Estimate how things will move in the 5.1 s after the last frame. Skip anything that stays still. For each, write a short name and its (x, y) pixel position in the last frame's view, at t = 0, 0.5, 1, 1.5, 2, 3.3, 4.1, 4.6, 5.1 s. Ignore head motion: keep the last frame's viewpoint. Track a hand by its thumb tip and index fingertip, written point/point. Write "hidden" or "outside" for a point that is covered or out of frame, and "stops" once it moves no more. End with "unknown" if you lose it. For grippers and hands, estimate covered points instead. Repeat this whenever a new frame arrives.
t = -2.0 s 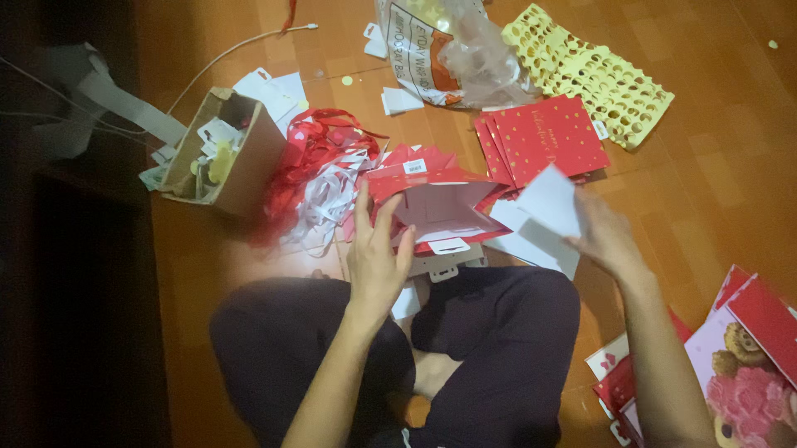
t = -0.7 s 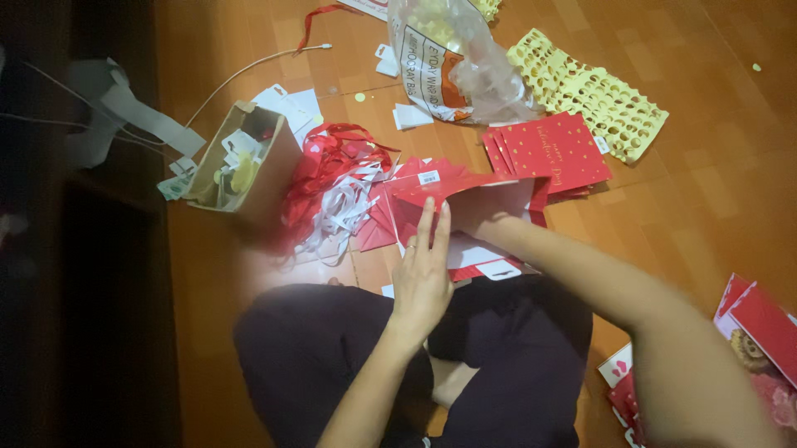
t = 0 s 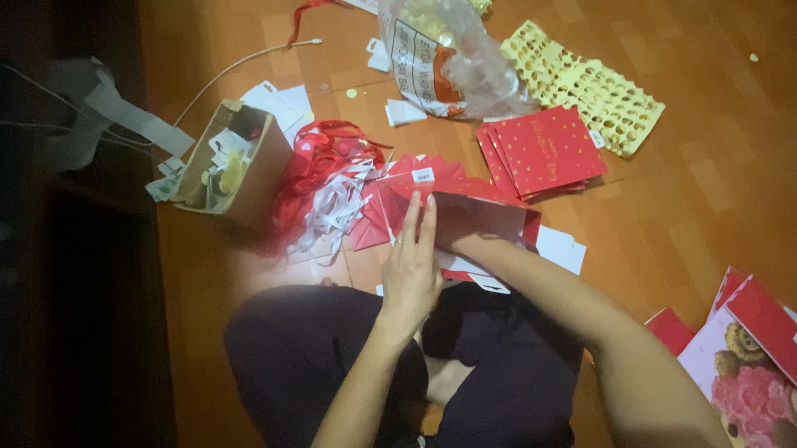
red gift bag with gold hearts: (473, 230) (455, 215) (459, 193) (449, 196) (435, 191) (548, 153) stops
white "Packed with Love" gift bag: (444, 257) (444, 257) (444, 257) (444, 257) (444, 257) (435, 222) (446, 208) (442, 212) (433, 197)
left hand: (423, 260)/(427, 198) (417, 235)/(408, 188) (441, 221)/(393, 161) (424, 210)/(394, 181) (405, 205)/(387, 197) (431, 284)/(443, 234) (460, 261)/(467, 239) (468, 266)/(481, 246) (411, 223)/(413, 217)
right hand: (425, 229)/(427, 220) (434, 242)/(430, 217) (492, 226)/(543, 173) (468, 203)/(483, 181) (461, 207)/(471, 197) (544, 175)/(570, 168) (431, 227)/(432, 214) (425, 219)/(426, 211) (498, 233)/(497, 227)

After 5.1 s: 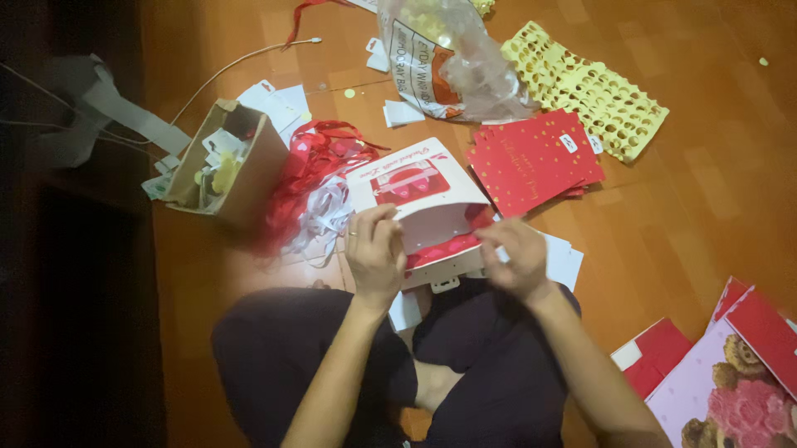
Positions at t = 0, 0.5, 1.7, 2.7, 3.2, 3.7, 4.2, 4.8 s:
white "Packed with Love" gift bag: (417, 205) (387, 158) (388, 134) (437, 173) (448, 241) (431, 256) (455, 243) (456, 245)
white cardboard insert: (555, 259) (526, 246) (564, 243) (570, 226) (438, 251) (428, 255) hidden hidden
left hand: (396, 230)/(397, 225) (421, 234)/(411, 194) (364, 165)/(366, 151) (417, 166)/(426, 152) (414, 216)/(416, 203) (397, 279)/(400, 223) (391, 286)/(405, 236) (385, 270)/(391, 216)
right hand: (486, 241)/(484, 235) (517, 275)/(532, 228) (575, 273)/(575, 225) (492, 251)/(545, 184) (450, 279)/(465, 223) (448, 286)/(441, 232) (453, 253)/(437, 220) (409, 253)/(409, 240)

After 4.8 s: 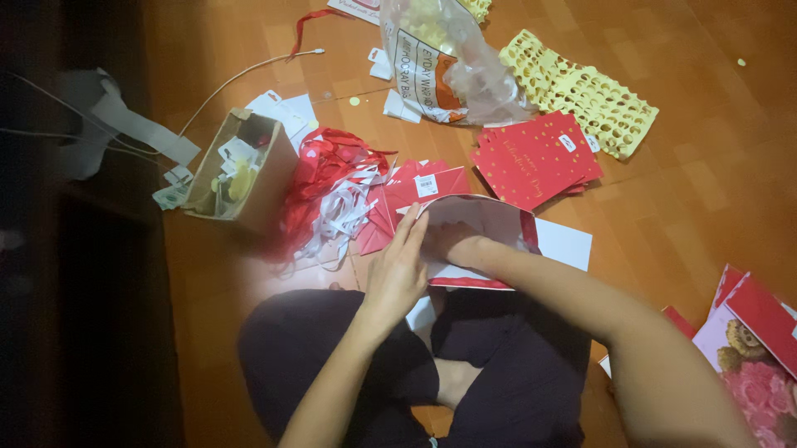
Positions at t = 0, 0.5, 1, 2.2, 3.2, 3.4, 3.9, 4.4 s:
white "Packed with Love" gift bag: (476, 239) (474, 240) (474, 225) (458, 205) (442, 194) (520, 146) (551, 159) (551, 159)
white "Packed with Love" gift bag: (423, 187) (423, 187) (423, 187) (423, 187) (423, 187) (423, 187) (448, 225) (449, 219)
left hand: (416, 263)/(422, 210) (419, 252)/(421, 215) (415, 223)/(415, 197) (436, 234)/(412, 199) (406, 216)/(385, 198) (435, 232)/(423, 212) (437, 282)/(445, 237) (437, 246)/(441, 240)
right hand: (426, 251)/(424, 239) (433, 257)/(432, 245) (532, 260)/(575, 199) (476, 220)/(488, 186) (478, 219)/(475, 210) (534, 187)/(535, 176) (556, 185)/(574, 189) (498, 200)/(503, 182)

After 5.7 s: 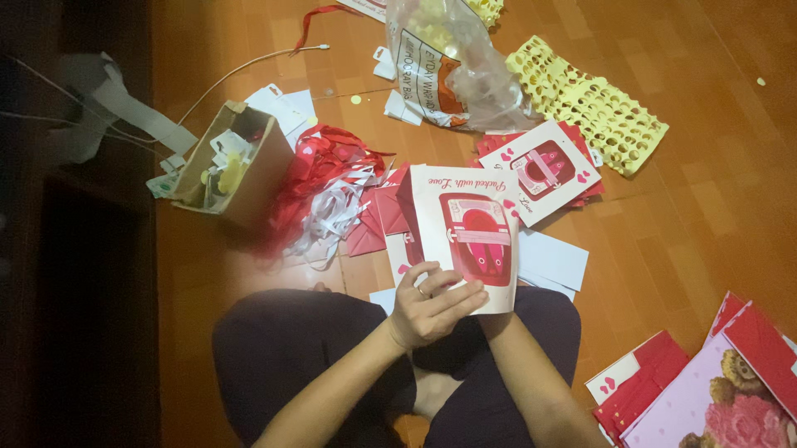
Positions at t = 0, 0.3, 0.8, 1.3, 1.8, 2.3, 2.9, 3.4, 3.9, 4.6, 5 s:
white "Packed with Love" gift bag: (461, 236) (435, 221) hidden hidden hidden hidden hidden (299, 356) (269, 373) (384, 310) (418, 282)
white cardboard insert: (552, 259) (552, 259) (552, 259) (528, 258) (525, 261) (560, 242) (400, 329) (400, 322) (370, 342) (411, 286) hidden
left hand: (466, 300)/(484, 294) (424, 254)/(440, 240) (408, 238)/(414, 220) (414, 240)/(421, 223) (412, 243)/(418, 227) (406, 239)/(411, 222) (395, 238)/(407, 236) (390, 240)/(400, 230) (390, 242)/(397, 226) (394, 270)/(423, 233) (394, 275)/(428, 235)
right hand: (449, 251)/(453, 234) (434, 249)/(434, 236) (545, 235)/(546, 227) (524, 290)/(539, 232) (522, 285)/(534, 233) (541, 258)/(568, 207) (420, 317)/(460, 218) (406, 327)/(428, 248) (429, 343)/(415, 267) (455, 279)/(445, 242) (414, 251)/(416, 233)

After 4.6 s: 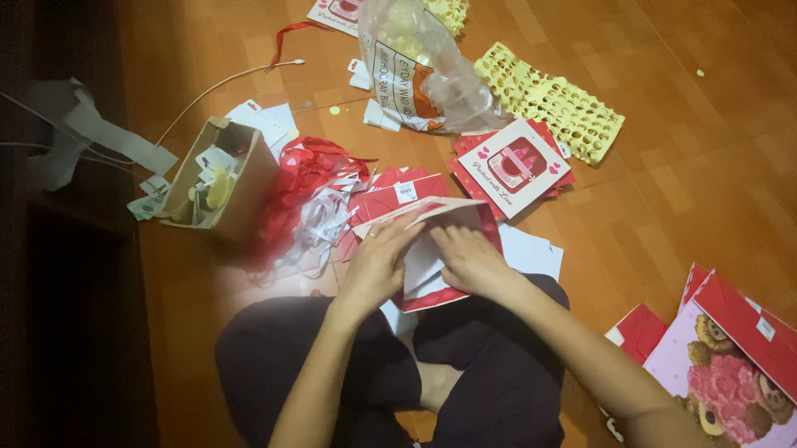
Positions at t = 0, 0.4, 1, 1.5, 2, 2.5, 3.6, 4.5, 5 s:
white "Packed with Love" gift bag: (430, 249) (429, 246) (430, 241) (432, 242) (434, 234) (437, 224) (434, 219) (422, 190) (412, 193)
left hand: (396, 260)/(421, 222) (396, 266)/(426, 224) (398, 260)/(425, 219) (401, 258)/(426, 219) (406, 242)/(422, 218) (376, 224)/(371, 197) (363, 213)/(382, 212) (394, 205)/(349, 198) (416, 234)/(402, 199)
right hand: (451, 268)/(438, 234) (408, 248)/(407, 231) (419, 236)/(416, 225) (385, 257)/(371, 236) (409, 256)/(403, 240) (474, 252)/(510, 200) (500, 200)/(477, 189) (468, 207)/(488, 187) (419, 233)/(429, 202)

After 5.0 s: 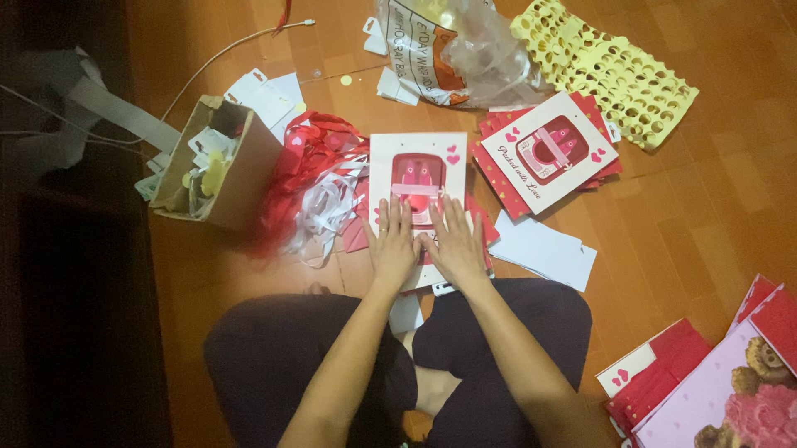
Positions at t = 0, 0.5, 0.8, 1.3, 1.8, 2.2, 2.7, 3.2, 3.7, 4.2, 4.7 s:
white "Packed with Love" gift bag: (417, 190) (419, 195) (413, 191) (412, 198) (412, 196) (411, 194) (406, 186) (433, 180) (435, 187) (431, 184) (447, 175)
left hand: (420, 236)/(405, 198) (427, 237)/(390, 201) (432, 237)/(391, 202) (449, 241)/(434, 201) (453, 236)/(446, 200) (470, 251)/(447, 199) (434, 241)/(391, 214) (454, 244)/(431, 217) (465, 245)/(429, 222) (461, 242)/(418, 218) (442, 241)/(446, 207)
right hand: (422, 237)/(436, 202) (431, 231)/(474, 193) (442, 227)/(477, 188) (452, 219)/(472, 191) (453, 221)/(461, 191) (461, 222)/(457, 217) (463, 250)/(467, 220) (448, 255)/(448, 233) (430, 257)/(446, 236) (427, 256)/(441, 232) (456, 221)/(463, 218)

